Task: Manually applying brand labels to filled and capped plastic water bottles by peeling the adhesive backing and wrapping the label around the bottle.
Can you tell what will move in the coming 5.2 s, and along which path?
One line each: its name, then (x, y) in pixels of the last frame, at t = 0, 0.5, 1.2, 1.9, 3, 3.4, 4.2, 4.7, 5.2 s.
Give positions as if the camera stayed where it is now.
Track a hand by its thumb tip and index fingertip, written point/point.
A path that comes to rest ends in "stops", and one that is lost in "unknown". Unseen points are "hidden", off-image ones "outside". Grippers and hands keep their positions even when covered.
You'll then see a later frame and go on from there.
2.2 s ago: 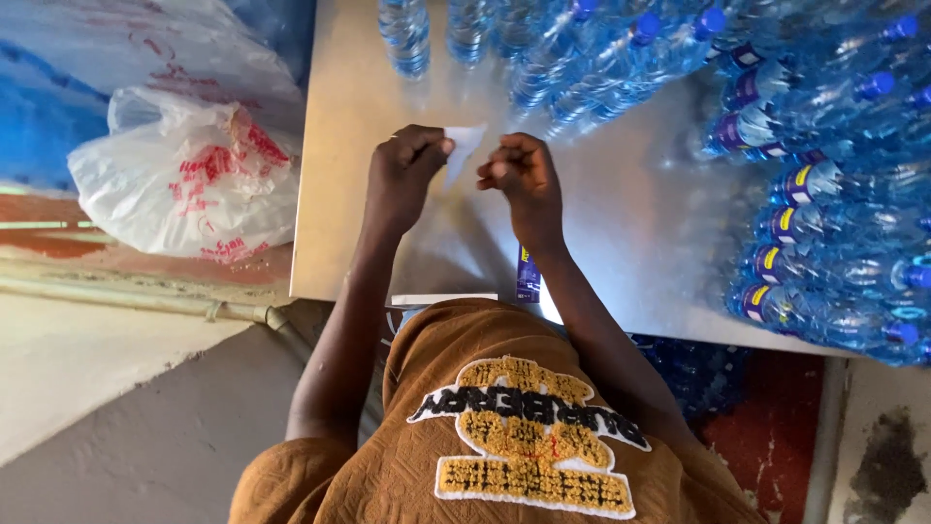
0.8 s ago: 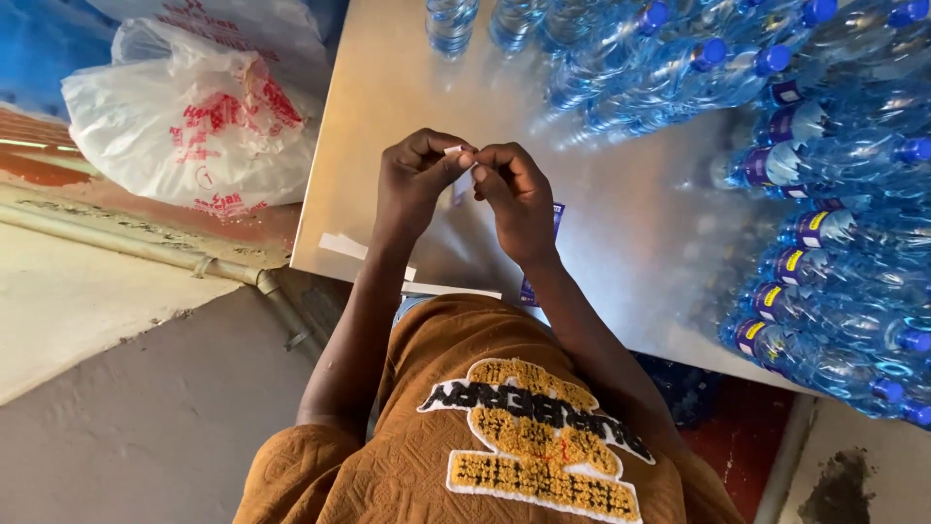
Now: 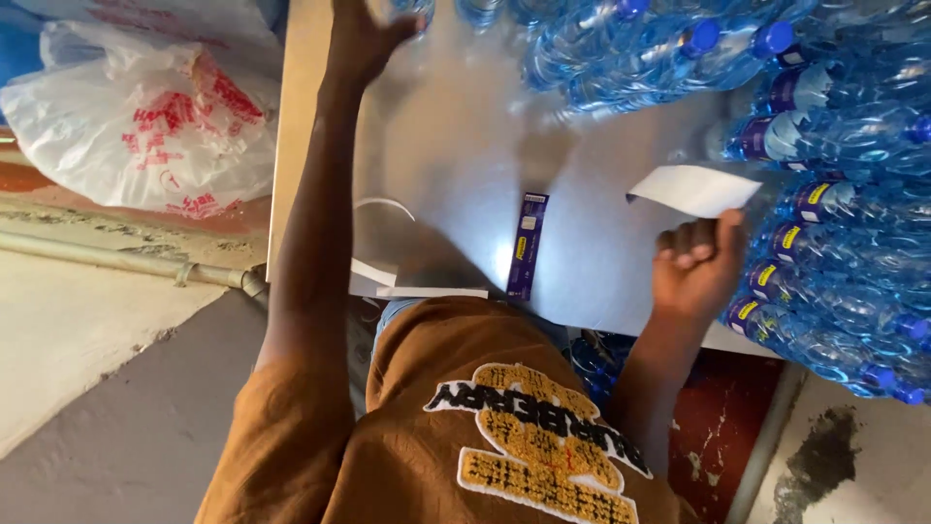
clear blue-capped water bottle: (412, 15) (438, 131) (459, 153) (459, 153) (433, 166) (446, 162) (560, 166) (719, 152) (767, 88)
purple bottle label: (694, 189) (517, 175) (457, 149) (483, 141) (446, 164) (441, 164) (571, 240) (701, 170) (754, 82)
left hand: (417, 39)/outside (465, 138)/(427, 135) (441, 189)/(437, 187) (438, 178)/(417, 177) (406, 188)/(411, 190) (417, 180)/(405, 185) (537, 257)/(495, 196) (469, 217)/(432, 169) (432, 215)/(391, 181)
right hand: (737, 216)/(721, 216) (552, 227)/(566, 213) (494, 207)/(495, 202) (493, 182)/(490, 196) (462, 178)/(451, 178) (452, 145)/(459, 142) (581, 189)/(533, 162) (693, 150)/(748, 161) (785, 55)/(842, 71)

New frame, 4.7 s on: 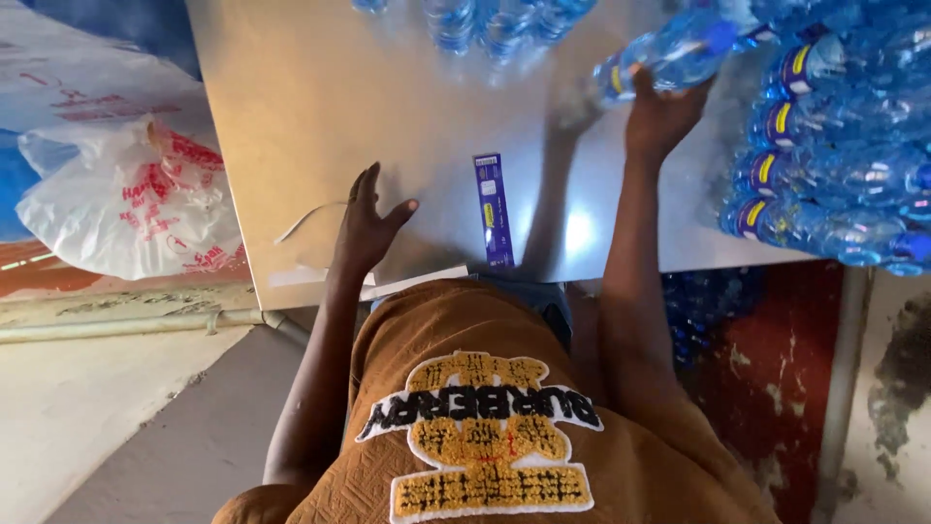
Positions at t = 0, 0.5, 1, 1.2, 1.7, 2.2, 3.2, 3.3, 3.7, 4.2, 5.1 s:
clear blue-capped water bottle: (678, 54) outside outside outside outside outside hidden hidden hidden hidden hidden
clear blue-capped water bottle: (370, 6) (370, 6) (370, 6) (370, 6) (370, 6) (370, 6) (370, 6) (370, 6) (370, 6) (370, 6) (413, 75)
purple bottle label: (615, 79) outside outside outside (675, 4) (675, 4) hidden hidden hidden hidden hidden
purple bottle label: (493, 210) (493, 210) (486, 214) (487, 206) (487, 206) (486, 242) (388, 312) (388, 314) (446, 292) (581, 204) (574, 149)
white backing paper strip: hidden hidden hidden hidden hidden hidden hidden hidden hidden (425, 231) (421, 261)
left hand: (414, 201)/(373, 164) (383, 209)/(341, 187) (415, 202)/(379, 169) (435, 184)/(409, 149) (508, 167)/(508, 132) (482, 221)/(483, 216) (406, 307)/(395, 282) (427, 304)/(412, 286) (458, 298)/(441, 279) (376, 262)/(362, 264) (444, 103)/(411, 85)
right hand: (637, 61)/(702, 53) outside (493, 165)/(500, 155) (505, 169)/(496, 164) (533, 191)/(539, 164) (495, 234)/(493, 212) (403, 289)/(403, 286) (410, 296)/(409, 296) (449, 286)/(449, 277) (657, 187)/(656, 194) (598, 206)/(625, 194)

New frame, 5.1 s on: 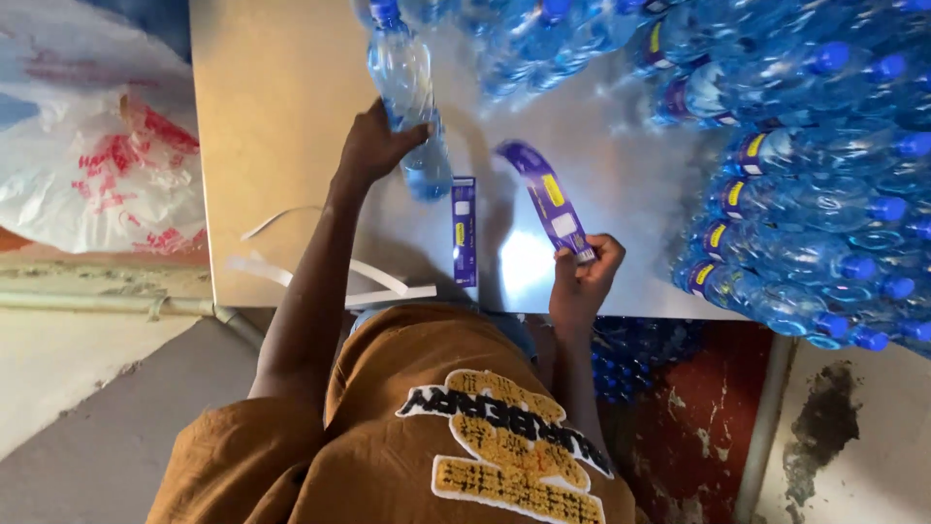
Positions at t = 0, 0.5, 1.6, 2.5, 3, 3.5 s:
clear blue-capped water bottle: (407, 99) (398, 162) (403, 185) (378, 192) (375, 191) (403, 184)
purple bottle label: (550, 196) (398, 164) (394, 232) (368, 228) (362, 232) (386, 242)
left hand: (433, 131)/(403, 108) (412, 253)/(398, 199) (377, 231)/(373, 226) (355, 232)/(363, 236) (344, 226)/(362, 228) (358, 228)/(357, 220)
right hand: (565, 252)/(590, 245) (452, 208)/(471, 200) (435, 221)/(433, 225) (409, 211)/(399, 208) (398, 221)/(393, 205) (445, 148)/(376, 140)

